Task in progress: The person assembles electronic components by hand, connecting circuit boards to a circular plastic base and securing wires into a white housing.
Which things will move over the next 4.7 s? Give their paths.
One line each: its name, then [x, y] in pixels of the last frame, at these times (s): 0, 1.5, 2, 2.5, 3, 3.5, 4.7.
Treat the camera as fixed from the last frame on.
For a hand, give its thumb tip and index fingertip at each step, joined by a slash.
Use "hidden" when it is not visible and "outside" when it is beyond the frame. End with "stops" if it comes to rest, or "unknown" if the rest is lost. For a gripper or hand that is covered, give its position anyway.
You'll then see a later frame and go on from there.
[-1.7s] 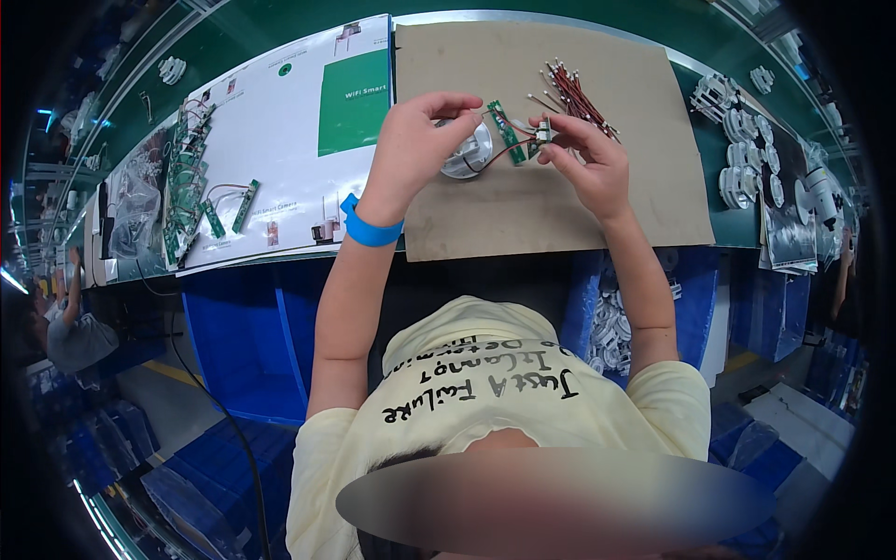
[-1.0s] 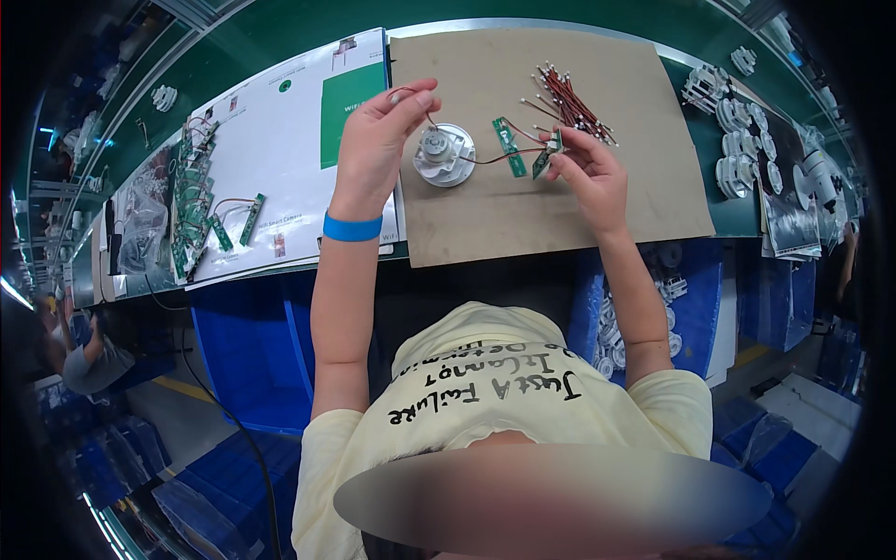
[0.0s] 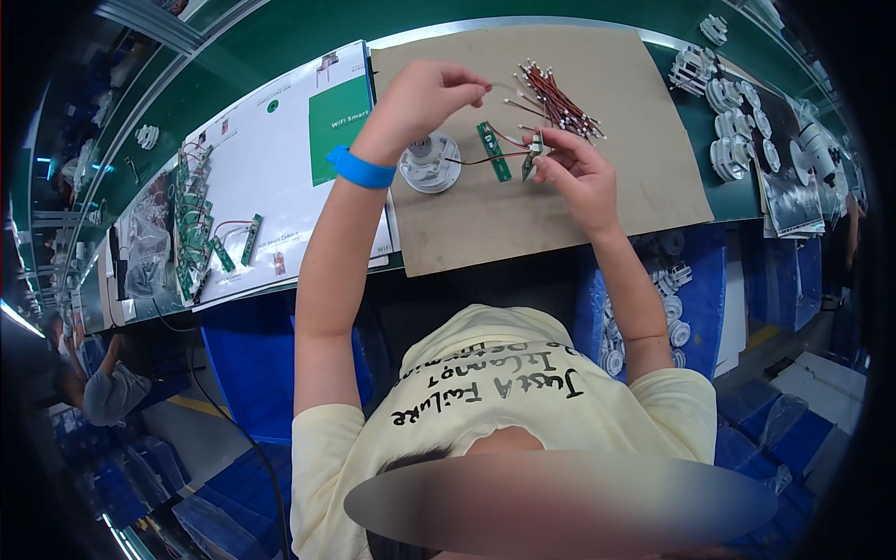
white circular base with motor: [430, 161] [430, 161] [430, 161] [430, 161] [429, 149] outside outside
wired pair of green circuit boards: [514, 153] [518, 161] [520, 165] [523, 169] [485, 70] [454, 9] [312, 40]
left hand: [477, 94]/[478, 86] [511, 154]/[506, 147] [508, 158]/[505, 159] [517, 157]/[513, 152] [433, 174]/[395, 131] [454, 212]/[459, 173] [449, 164]/[437, 131]
right hand: [539, 159]/[538, 128] [530, 166]/[531, 138] [531, 171]/[526, 145] [529, 170]/[526, 147] [431, 159]/[397, 121] outside [516, 101]/[512, 89]

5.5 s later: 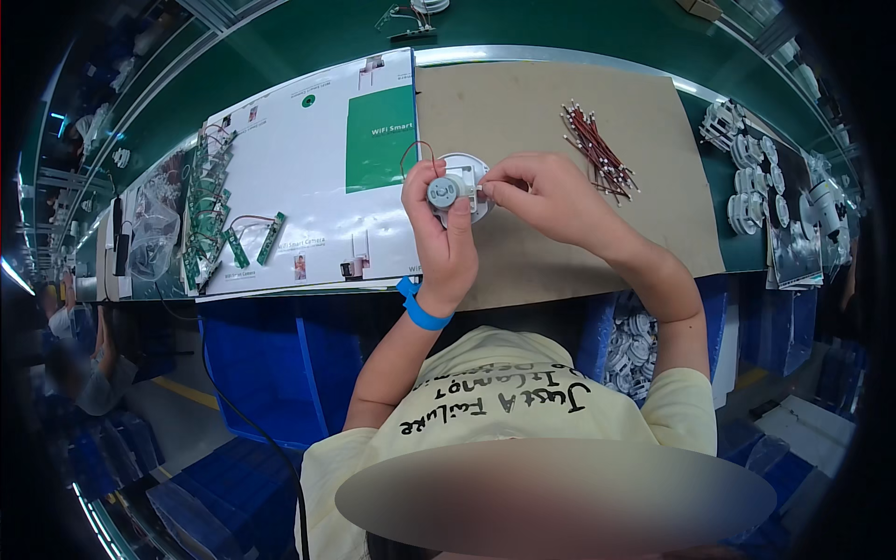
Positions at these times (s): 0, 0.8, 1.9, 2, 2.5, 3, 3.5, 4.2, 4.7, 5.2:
white circular base with motor: [456, 189] [404, 215] [403, 235] [402, 223] stops
wired pair of green circuit boards: [256, 241] [256, 241] [293, 202] [333, 174] [496, 182] [517, 194] [511, 208] [499, 194] [498, 204] [498, 204]
red and black connector wire: [484, 186] [428, 221] [436, 260] [451, 255] [491, 241] [492, 235] [485, 227] [466, 227] [453, 227] [453, 227]
left hand: [459, 196]/[432, 163] [413, 228]/[387, 204] [420, 273]/[400, 235] [437, 284]/[437, 259] [475, 259]/[473, 253] [498, 243]/[495, 234] [494, 230]/[495, 229] [465, 218]/[464, 196] [403, 180]/[402, 159] [390, 161]/[396, 143]
right hand: [491, 188]/[487, 185] [422, 215]/[423, 212] [280, 206]/[269, 198] [332, 184]/[320, 167] [510, 210]/[489, 170] [531, 212]/[523, 178] [516, 236]/[509, 199] stops

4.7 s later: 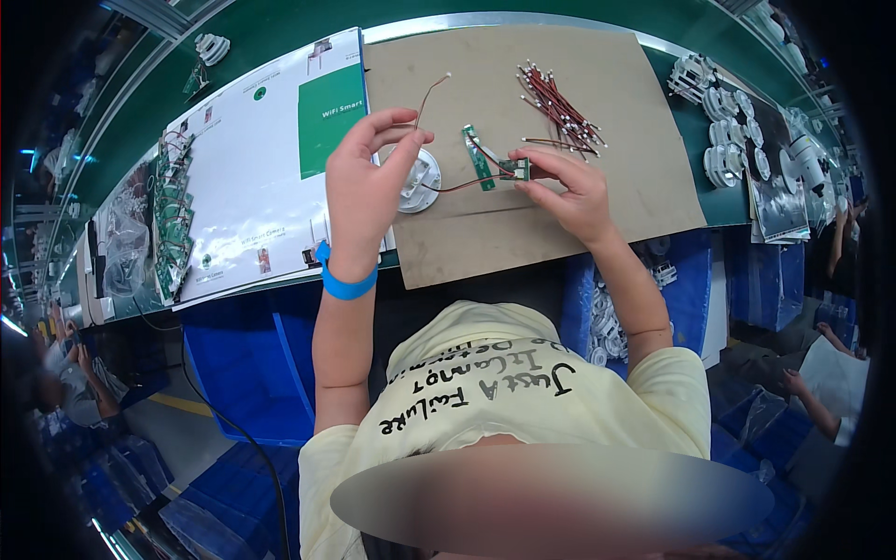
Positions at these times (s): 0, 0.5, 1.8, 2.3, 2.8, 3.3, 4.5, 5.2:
white circular base with motor: [416, 181] [416, 181] [416, 181] [416, 181] [421, 165] outside outside outside
wired pair of green circuit boards: [498, 162] [499, 160] [502, 182] [506, 184] [371, 84] [272, 33] stops
white circular base with motor: hidden hidden hidden hidden hidden [691, 38] [691, 50] [547, 94]
left hand: [415, 136]/[411, 116] [414, 109]/[417, 92] [497, 188]/[493, 181] [509, 182]/[503, 181] [408, 166]/[372, 131] [439, 183]/[425, 138] [443, 194]/[440, 162] [461, 189]/[445, 141]
right hand: [524, 182]/[519, 151] [528, 183]/[521, 153] [525, 193]/[516, 168] [529, 191]/[523, 170] [430, 179]/[396, 139] outside [677, 70]/[697, 66] [544, 135]/[536, 69]

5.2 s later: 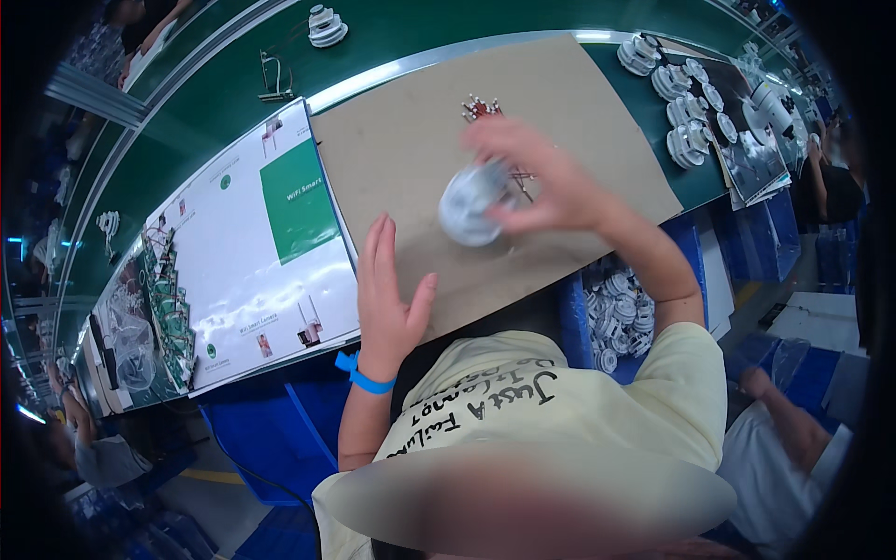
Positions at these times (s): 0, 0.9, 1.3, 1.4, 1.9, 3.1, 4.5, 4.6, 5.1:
white circular base with motor: [476, 204] [419, 270] [409, 275] [403, 272] [376, 300] hidden [409, 250] [406, 251] [399, 253]
wired pair of green circuit boards: hidden hidden hidden hidden hidden [150, 251] [618, 229] [614, 224] [606, 225]
red and black connector wire: hidden [446, 234] [453, 244] [458, 238] [458, 250] hidden [461, 233] [455, 237] [476, 244]
left hand: [428, 269]/[403, 225] [381, 236]/[395, 220] [411, 253]/[390, 232] [420, 256]/[387, 236] [421, 274]/[380, 261] [375, 338]/[338, 288] [421, 251]/[376, 216] [417, 252]/[373, 217] [484, 257]/[493, 243]
right hand: [497, 201]/[475, 133] [459, 246]/[456, 238] [449, 260]/[447, 252] [446, 255]/[445, 250] [432, 266]/[429, 267] [160, 249]/[147, 236] [651, 239]/[663, 211] [638, 243]/[649, 213] [624, 249]/[639, 216]

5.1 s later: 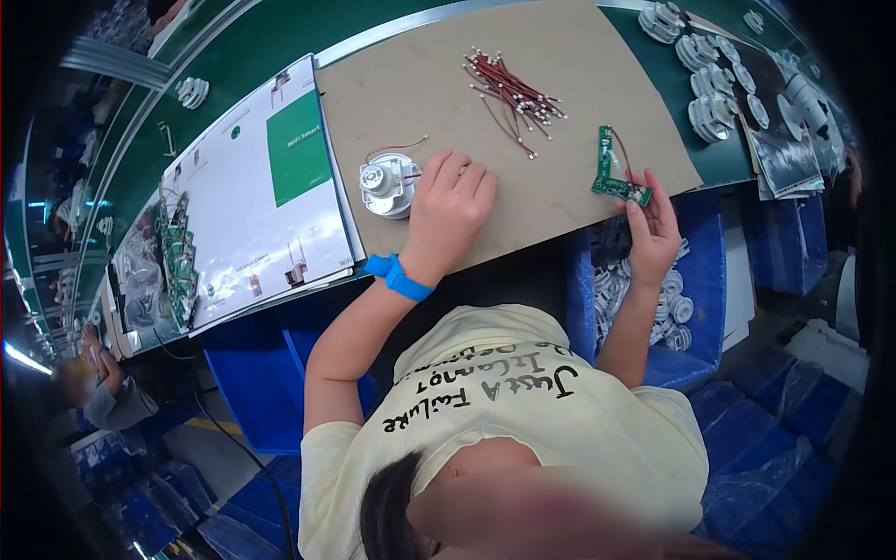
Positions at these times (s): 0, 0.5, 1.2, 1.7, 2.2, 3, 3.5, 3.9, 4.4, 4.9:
wired pair of green circuit boards: [613, 174] [502, 161] [488, 167] [486, 165] [479, 174] [471, 172] [475, 154] [482, 188] [479, 197] [480, 203]
red and black connector wire: [476, 185] [497, 192] [478, 191] [456, 188] [437, 185] [437, 185] hidden hidden hidden hidden
left hand: [479, 192]/[488, 178] [489, 199]/[483, 192] [481, 192]/[476, 194] [481, 187]/[482, 190] [405, 151]/[400, 123] [348, 111]/[355, 95] [444, 164]/[440, 156] [444, 182]/[445, 171] [438, 180]/[441, 167] [446, 180]/[450, 169]
right hand: [632, 200]/[650, 167] [536, 185]/[538, 138] [501, 192]/[496, 150] [502, 194]/[492, 159] [501, 197]/[496, 162] [488, 192]/[485, 154] [480, 176]/[474, 140] [479, 193]/[467, 154] stops

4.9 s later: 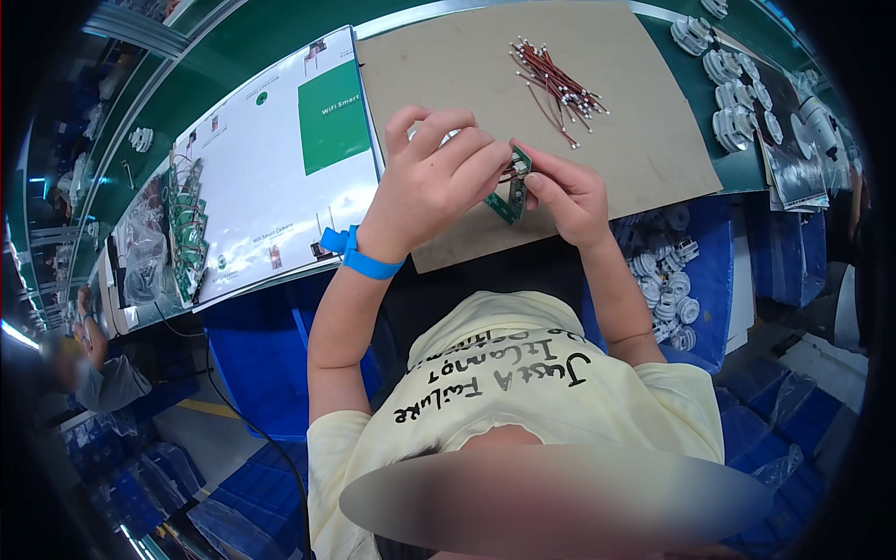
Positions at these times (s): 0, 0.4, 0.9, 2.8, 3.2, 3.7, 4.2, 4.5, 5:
wired pair of green circuit boards: [511, 189] [514, 197] [517, 196] [289, 11] stops
white circular base with motor: [692, 35] [692, 35] [692, 35] [693, 39] [555, 48] [442, 155] [471, 164] [484, 165] [440, 142]
red and black connector wire: hidden hidden hidden hidden hidden hidden hidden [535, 120] [498, 134]
left hand: [490, 163]/[499, 152] [493, 169]/[498, 161] [499, 170]/[506, 154] [425, 213]/[421, 174] [425, 210]/[404, 147] [435, 191]/[406, 138] [481, 243]/[474, 192] [468, 180]/[467, 134] [410, 129]/[397, 116]
right hand: [527, 176]/[513, 142] [531, 182]/[513, 148] [535, 181]/[517, 148] [699, 34]/[689, 5] [576, 29]/outside [481, 102]/[442, 65] [532, 96]/[538, 91] [537, 84]/[545, 84] [488, 114]/[481, 109]

